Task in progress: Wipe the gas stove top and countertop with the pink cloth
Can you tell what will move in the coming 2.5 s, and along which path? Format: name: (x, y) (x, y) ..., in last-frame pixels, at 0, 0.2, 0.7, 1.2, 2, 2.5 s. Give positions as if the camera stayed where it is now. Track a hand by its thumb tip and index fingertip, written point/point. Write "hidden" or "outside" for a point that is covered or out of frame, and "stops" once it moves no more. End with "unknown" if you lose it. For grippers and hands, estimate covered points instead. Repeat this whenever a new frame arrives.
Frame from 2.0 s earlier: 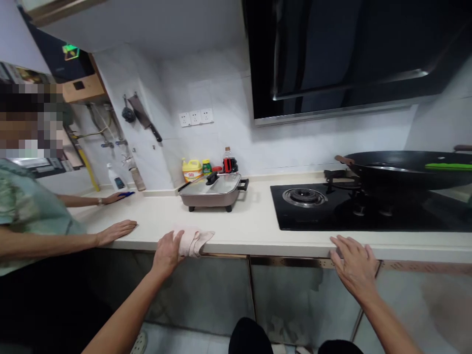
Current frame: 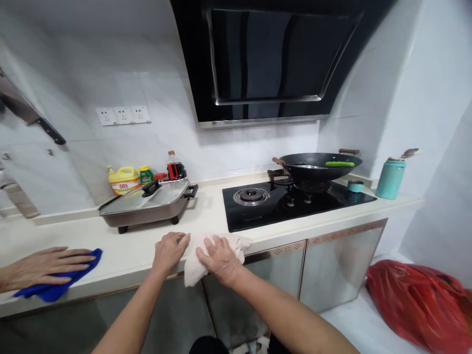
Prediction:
pink cloth: (210, 256) (239, 246) (323, 223) (264, 239) (294, 232) (337, 218)
right hand: (204, 255)/(196, 249) (237, 246)/(229, 241) (324, 233)/(316, 218) (263, 242)/(257, 232) (296, 233)/(286, 227) (341, 221)/(333, 209)

